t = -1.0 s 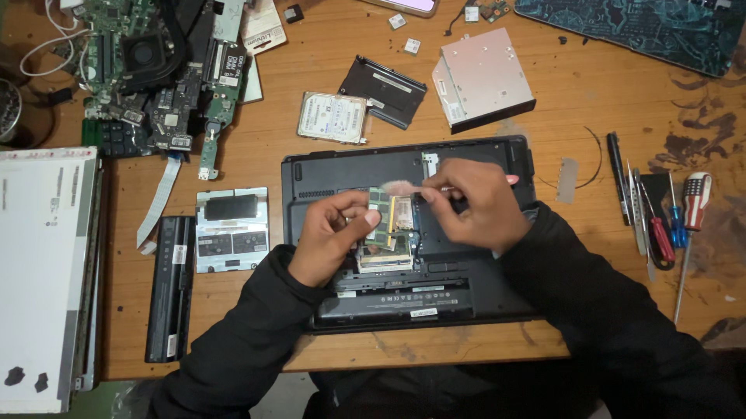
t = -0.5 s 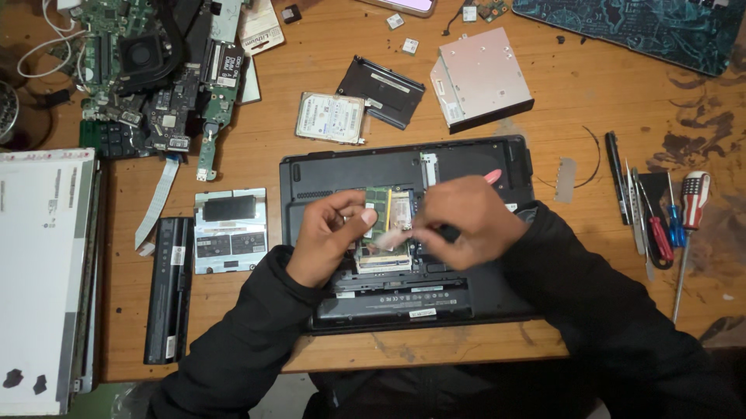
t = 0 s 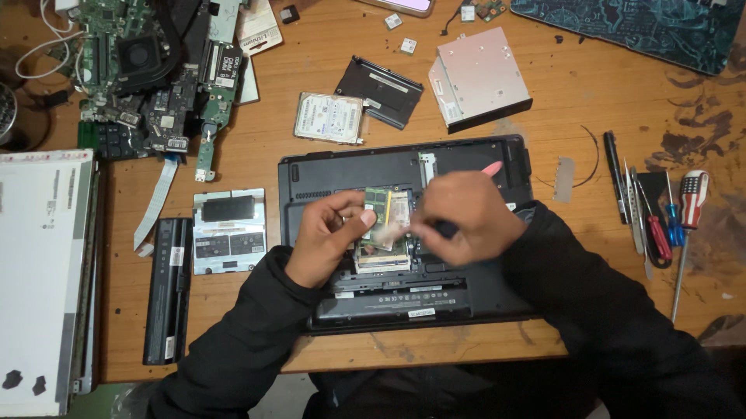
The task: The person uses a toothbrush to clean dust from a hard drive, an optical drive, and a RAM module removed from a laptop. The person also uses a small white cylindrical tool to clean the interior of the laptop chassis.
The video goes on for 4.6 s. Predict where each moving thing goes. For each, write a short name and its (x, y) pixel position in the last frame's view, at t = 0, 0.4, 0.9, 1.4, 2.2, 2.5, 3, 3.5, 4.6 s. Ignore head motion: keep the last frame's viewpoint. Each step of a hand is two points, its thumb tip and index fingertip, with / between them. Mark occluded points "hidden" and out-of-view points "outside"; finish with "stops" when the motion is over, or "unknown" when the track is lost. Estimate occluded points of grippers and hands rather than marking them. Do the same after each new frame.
pink toothbrush: (404, 229) (416, 188) (413, 188) (410, 227) (406, 232) (413, 208) (403, 237) (415, 189) (404, 215)
right hand: (418, 228)/(424, 224) (421, 196)/(429, 190) (419, 195)/(430, 191) (446, 212)/(421, 215) (439, 219)/(417, 219) (452, 199)/(424, 196) (436, 223)/(412, 222) (453, 190)/(427, 185) (442, 211)/(418, 208)

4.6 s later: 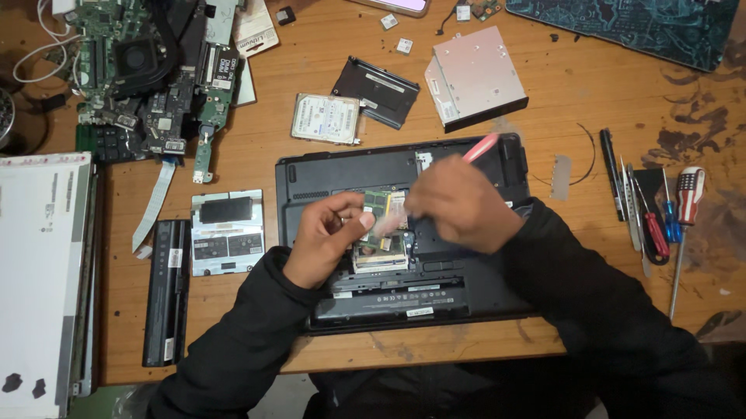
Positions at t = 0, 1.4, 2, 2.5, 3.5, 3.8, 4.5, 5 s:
pink toothbrush: (402, 214) (417, 183) (402, 238) (412, 204) (427, 170) (433, 166) (409, 230) (423, 182)
right hand: (440, 210)/(416, 207) (444, 185)/(427, 177) (435, 226)/(413, 223) (446, 197)/(428, 197) (454, 168)/(443, 167) (464, 159)/(450, 163) (446, 218)/(421, 217) (456, 181)/(442, 180)

